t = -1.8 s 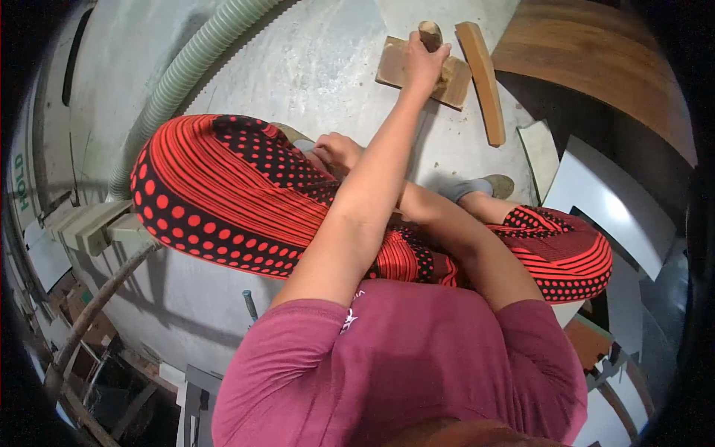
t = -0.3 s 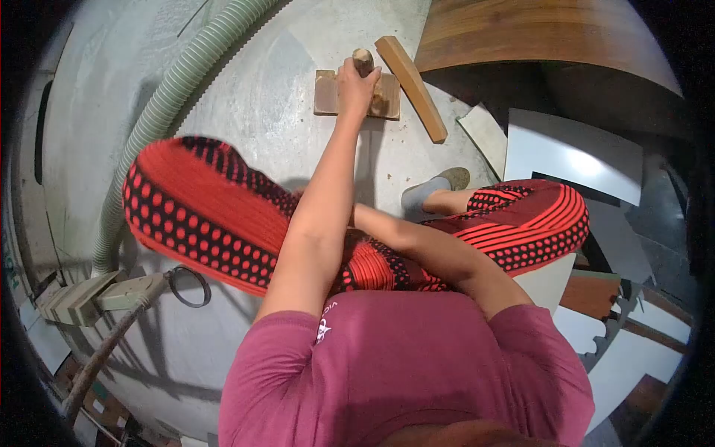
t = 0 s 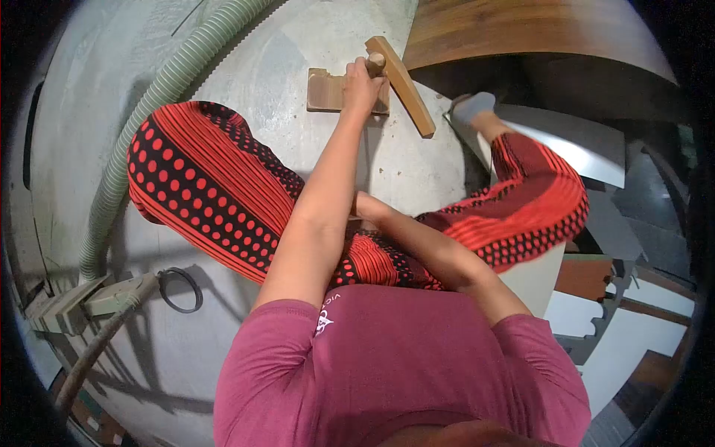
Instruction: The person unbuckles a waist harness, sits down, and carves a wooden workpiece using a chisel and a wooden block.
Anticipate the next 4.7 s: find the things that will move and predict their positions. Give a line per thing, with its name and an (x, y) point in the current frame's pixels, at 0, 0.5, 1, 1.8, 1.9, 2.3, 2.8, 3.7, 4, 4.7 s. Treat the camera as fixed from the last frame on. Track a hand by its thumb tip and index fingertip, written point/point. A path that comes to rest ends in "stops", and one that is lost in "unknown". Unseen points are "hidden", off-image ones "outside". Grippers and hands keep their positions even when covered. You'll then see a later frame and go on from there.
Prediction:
wooden-handled chisel: (375, 67) (379, 78) (375, 69) (385, 69) (382, 68) (371, 64) (352, 78) (339, 66) (322, 89) (323, 64)
long wooden striking block: (403, 85) (403, 85) (403, 85) (403, 85) (403, 85) (403, 85) (400, 79) (384, 80) (376, 83) (352, 71)
left hand: (385, 75)/(364, 65) (383, 84)/(372, 69) (391, 77)/(376, 68) (394, 71)/(384, 69) (392, 70)/(381, 68) (383, 69)/(370, 66) (363, 75)/(350, 76) (348, 57)/(335, 63) (322, 77)/(316, 85) (340, 60)/(331, 59)
right hand: (319, 201)/(313, 201) (295, 199)/(291, 191) (315, 189)/(311, 192) (338, 179)/(332, 180) (349, 167)/(343, 168) (489, 181)/(479, 179) (407, 97)/(419, 86) (390, 96)/(403, 85) (375, 103)/(390, 90) (369, 92)/(384, 66)

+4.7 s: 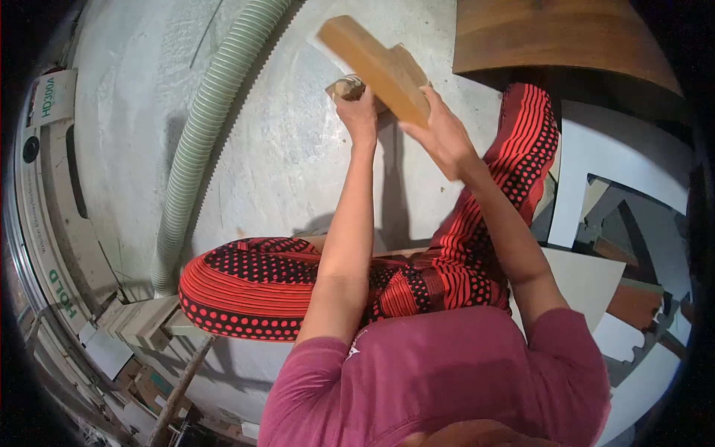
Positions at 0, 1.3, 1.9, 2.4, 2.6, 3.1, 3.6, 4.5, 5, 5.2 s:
wooden-handled chisel: (352, 88) (412, 67) (409, 50) (368, 75) (352, 86) (333, 109) (423, 73) (337, 97) (332, 98) (344, 108)
long wooden striking block: (389, 87) (489, 121) (486, 122) (346, 122) (342, 133) (359, 127) (467, 120) (377, 114) (376, 48) (394, 39)
left hand: (369, 81)/(360, 80) (417, 77)/(403, 61) (418, 66)/(405, 49) (364, 92)/(361, 79) (359, 87)/(350, 79) (342, 100)/(343, 95) (436, 89)/(436, 64) (321, 93)/(322, 97) (313, 86)/(316, 93) (324, 85)/(330, 92)
right hand: (405, 126)/(419, 87) (480, 166)/(507, 123) (477, 155)/(500, 119) (391, 182)/(392, 130) (385, 182)/(369, 136) (395, 193)/(392, 142) (458, 158)/(486, 126) (383, 147)/(385, 106) (385, 76)/(396, 48) (393, 53)/(406, 37)

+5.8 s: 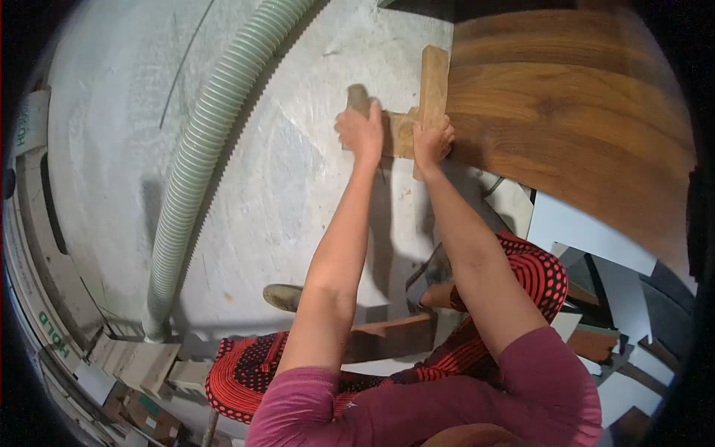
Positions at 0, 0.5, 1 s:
wooden-handled chisel: (361, 114) (417, 124) (392, 193)
long wooden striking block: (431, 108) (431, 101) (431, 130)
left hand: (378, 104)/(358, 114) (411, 150)/(398, 142) (322, 336)/(320, 332)
right hand: (418, 125)/(446, 117) (427, 160)/(439, 139) (472, 309)/(459, 292)

